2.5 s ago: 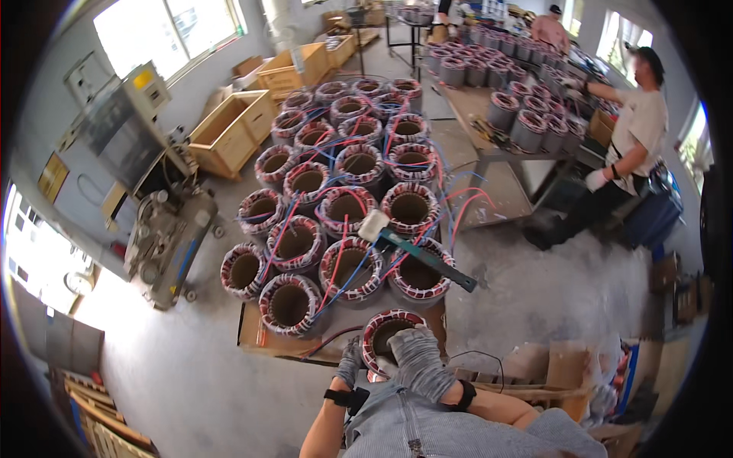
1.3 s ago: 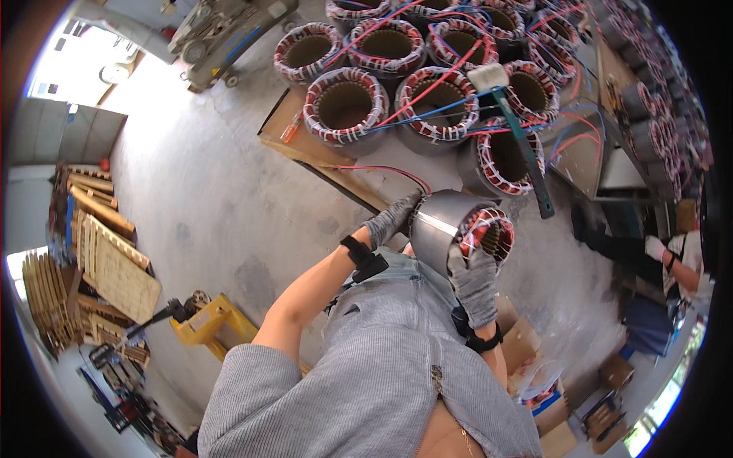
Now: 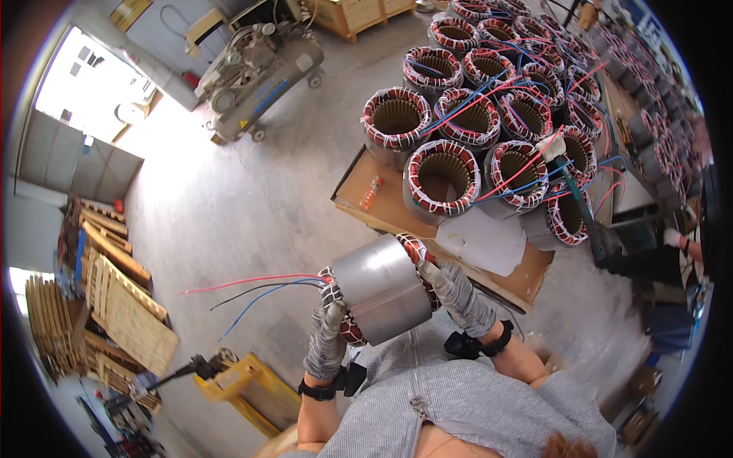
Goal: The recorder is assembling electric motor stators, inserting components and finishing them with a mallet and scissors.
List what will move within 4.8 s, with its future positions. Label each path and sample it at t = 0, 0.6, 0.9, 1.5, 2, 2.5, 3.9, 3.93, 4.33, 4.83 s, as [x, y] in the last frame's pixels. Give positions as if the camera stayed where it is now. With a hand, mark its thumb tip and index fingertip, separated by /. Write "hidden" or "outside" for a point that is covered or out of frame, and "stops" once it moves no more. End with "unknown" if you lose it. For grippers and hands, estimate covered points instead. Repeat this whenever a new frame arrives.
copper-wound steel stator with lead wires: [379, 289] [384, 128] [406, 101] [423, 87] [437, 90] [445, 98] stops
copper-wound steel stator with lead wires: [561, 218] [561, 218] [561, 218] [561, 218] [561, 218] [561, 218] [561, 218] [561, 218] [545, 220] [541, 250]
white-headed mallet with green handle: [573, 185] [573, 185] [573, 185] [573, 185] [573, 185] [573, 185] [580, 155] [579, 154] [583, 166] [583, 166]
left hand: [339, 304]/[351, 282] [367, 107]/[368, 107] [419, 76]/[416, 74] [446, 84]/[449, 81] [465, 97]/[469, 91] [449, 231]/[462, 221] [517, 240]/[525, 225] [517, 243]/[525, 227] [509, 219]/[510, 222] [500, 248]/[506, 255]
right hand: [424, 263]/[419, 270] [448, 123]/[419, 124] [459, 114]/[436, 104] [462, 142]/[469, 129] [519, 268]/[518, 254] [583, 248]/[596, 241] [590, 176]/[594, 168] [592, 176]/[596, 167] [574, 228]/[577, 220] [565, 257]/[568, 235]

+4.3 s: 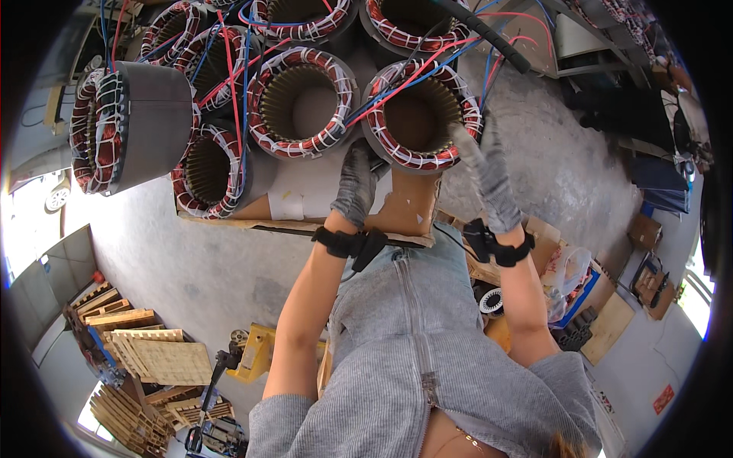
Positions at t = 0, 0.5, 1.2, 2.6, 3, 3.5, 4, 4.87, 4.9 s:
copper-wound steel stator with lead wires: [420, 117] [417, 170] [421, 206] [434, 230] stops
left hand: [361, 138]/[373, 134] [360, 181]/[381, 178] [404, 198]/[398, 179] [403, 232]/[402, 204] [363, 279]/[351, 228] [378, 260]/[358, 218] [414, 241]/[378, 202] [426, 229]/[389, 199] [425, 229]/[391, 197]
right hand: [462, 126]/[471, 107] [453, 176]/[457, 136] [470, 166]/[441, 147] [406, 225]/[385, 202] [401, 256]/[382, 234] [418, 271]/[392, 246] [397, 231]/[372, 207] [447, 248]/[435, 238] [449, 250]/[442, 240]

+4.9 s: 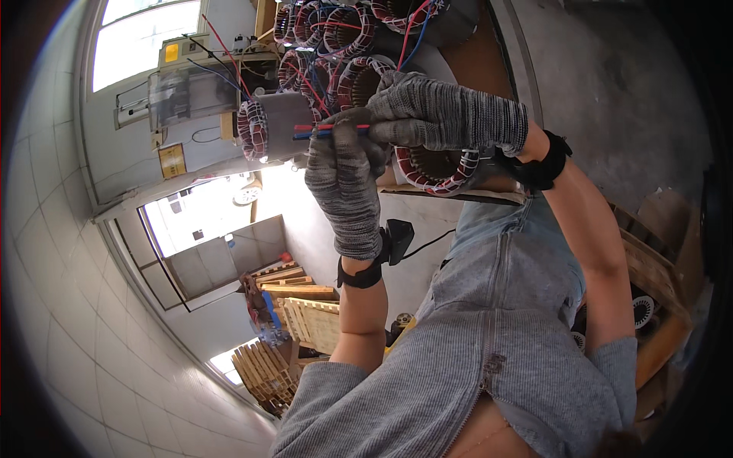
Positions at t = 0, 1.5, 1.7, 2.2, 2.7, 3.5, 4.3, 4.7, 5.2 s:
copper-wound steel stator with lead wires: [444, 152] [451, 140] [452, 139] [441, 137] [456, 144] [467, 153] [469, 161] [457, 156] [445, 147]
left hand: [340, 126]/[350, 119] [452, 164]/[465, 149] [453, 169]/[464, 153] [480, 178]/[482, 147] [448, 196]/[404, 159] [451, 226]/[404, 164] [452, 225]/[399, 166] [455, 220]/[401, 159] [439, 205]/[381, 169]
right hand: [402, 147]/[369, 134] [479, 123]/[473, 119] [474, 120]/[468, 119] [489, 122]/[481, 123] [501, 109]/[496, 100] [509, 110]/[517, 109] [537, 144]/[546, 129] [510, 144]/[518, 123] [503, 118]/[497, 102]

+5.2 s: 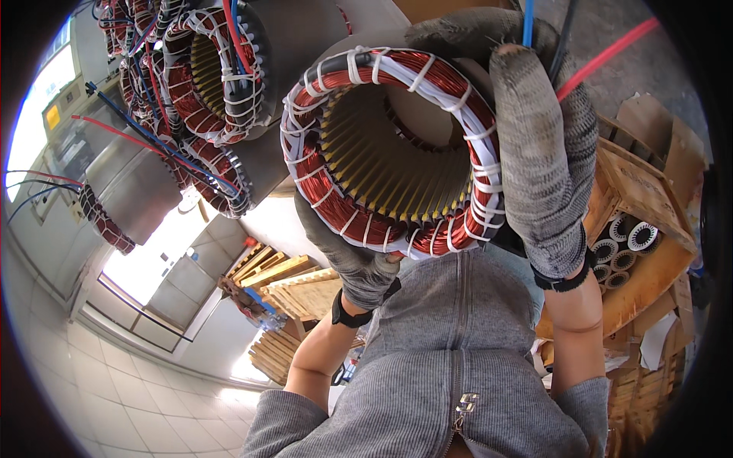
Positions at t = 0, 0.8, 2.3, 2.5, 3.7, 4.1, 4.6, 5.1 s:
copper-wound steel stator with lead wires: [395, 149] [402, 142] [415, 163] [417, 145] [429, 169] [419, 167] [423, 176] [429, 177]
left hand: [408, 252]/[294, 194] [341, 234]/[323, 187] [359, 220]/[388, 186] [427, 258]/[408, 221] [403, 314]/[405, 271] [418, 306]/[414, 264] [414, 322]/[418, 276] [384, 316]/[385, 278]
right hand: [527, 77]/[492, 34] [527, 48]/outside [457, 118]/[453, 89] [497, 164]/[470, 83] [526, 226]/[506, 147] [531, 209]/[499, 139] [522, 224]/[497, 151] [522, 254]/[497, 179]

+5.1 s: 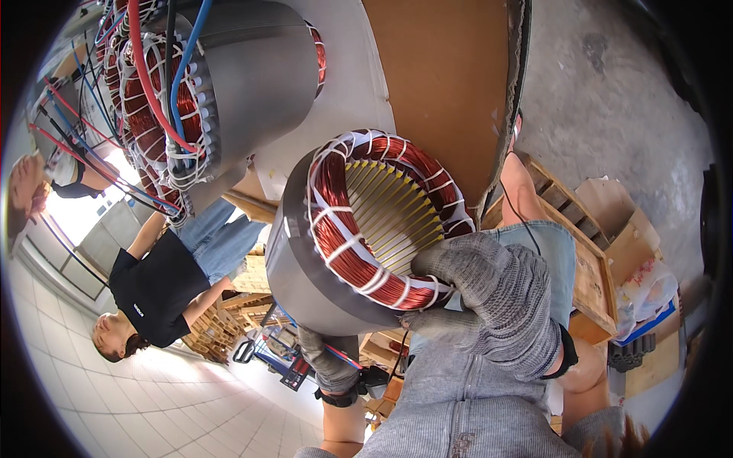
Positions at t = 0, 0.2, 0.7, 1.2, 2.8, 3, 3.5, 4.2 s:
copper-wound steel stator with lead wires: [366, 231] [358, 224] [361, 227] [358, 226] [390, 221] [405, 238] [419, 228] [379, 195]
left hand: [304, 332]/[310, 297] [326, 323]/[314, 295] [296, 323]/[297, 293] [288, 325]/[294, 288] [374, 301]/[381, 284] [365, 263]/[384, 264] [359, 159]/[363, 138] [301, 234]/[298, 184]
right hand: [421, 325]/[421, 262] [428, 308]/[424, 235] [418, 314]/[425, 253] [400, 321]/[406, 262] [471, 229]/[482, 223] [448, 232]/[463, 226] [384, 311]/[397, 251] [486, 149]/[468, 128]

